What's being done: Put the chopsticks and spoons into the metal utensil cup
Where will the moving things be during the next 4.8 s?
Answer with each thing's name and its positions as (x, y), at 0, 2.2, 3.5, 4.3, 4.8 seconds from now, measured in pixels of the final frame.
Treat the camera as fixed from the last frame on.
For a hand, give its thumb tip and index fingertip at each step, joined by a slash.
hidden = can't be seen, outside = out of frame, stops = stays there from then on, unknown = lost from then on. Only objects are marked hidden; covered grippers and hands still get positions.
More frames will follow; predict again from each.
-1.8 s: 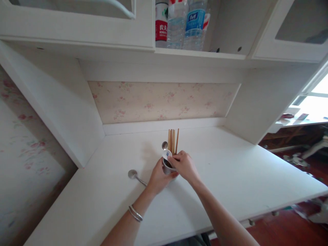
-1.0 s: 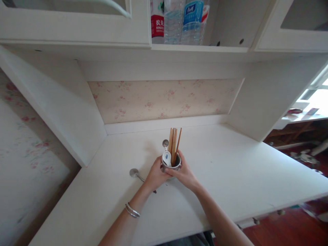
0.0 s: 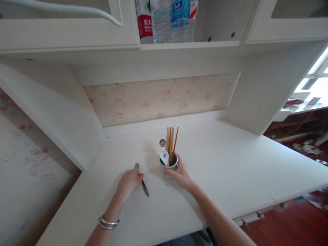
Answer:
perforated metal utensil cup: (169, 167) (169, 170) (205, 142) (203, 144) (203, 144)
bunch of wooden chopsticks: (171, 147) (171, 147) (214, 127) stops
white ceramic spoon: (165, 158) (165, 158) (205, 134) stops
metal spoon: (142, 181) (177, 153) (217, 133) stops
small round metal spoon: (162, 143) (162, 143) (207, 125) stops
left hand: (141, 174)/(138, 181) (155, 158)/(155, 158) (154, 171)/(156, 171) (153, 171)/(155, 171) (151, 174)/(157, 172)
right hand: (165, 170)/(170, 153) (164, 172)/(169, 159) (200, 142)/(209, 136) (171, 158)/(172, 158) (152, 172)/(148, 175)

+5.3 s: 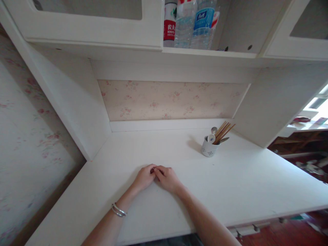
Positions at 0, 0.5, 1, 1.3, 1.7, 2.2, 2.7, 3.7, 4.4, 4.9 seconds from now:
right hand: (156, 169)/(152, 172) (156, 170)/(151, 172) (156, 170)/(152, 172) (156, 170)/(152, 172) (156, 170)/(152, 172) (156, 170)/(152, 172) (156, 170)/(152, 172) (156, 170)/(152, 172) (156, 170)/(152, 172) (192, 154)/(191, 155)

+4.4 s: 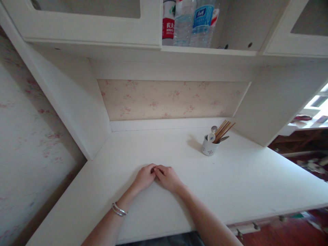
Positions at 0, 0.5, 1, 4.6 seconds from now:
right hand: (157, 169)/(152, 171) (192, 153)/(191, 155) unknown

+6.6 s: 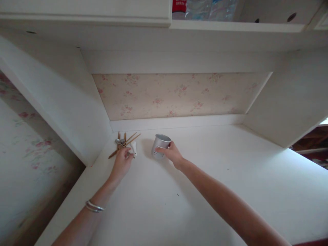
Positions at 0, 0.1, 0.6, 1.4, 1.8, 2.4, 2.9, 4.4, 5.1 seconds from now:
perforated metal utensil cup: (160, 146) (156, 141) (144, 132) (146, 135) stops
left hand: (132, 153)/(131, 150) (137, 159)/(136, 155) (140, 164)/(141, 163) (180, 175)/(183, 175) (178, 183)/(181, 180) stops
right hand: (157, 149)/(163, 142) (151, 144)/(159, 137) (141, 139)/(150, 130) (175, 181)/(170, 182) (173, 186)/(167, 186) stops

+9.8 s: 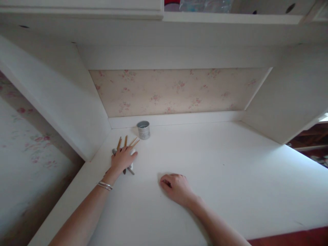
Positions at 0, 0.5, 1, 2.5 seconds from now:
perforated metal utensil cup: (143, 131) (143, 131) (143, 130) (172, 162)
bunch of wooden chopsticks: (125, 147) (130, 165) (129, 160) (133, 169)
white ceramic spoon: (132, 163) (142, 174) (140, 174) (141, 178)
left hand: (137, 152)/(134, 148) (146, 171)/(145, 164) (142, 169)/(143, 161) (129, 161)/(132, 160)
right hand: (163, 182)/(161, 186) (157, 167)/(156, 168) (142, 137)/(144, 128) (183, 168)/(180, 160)

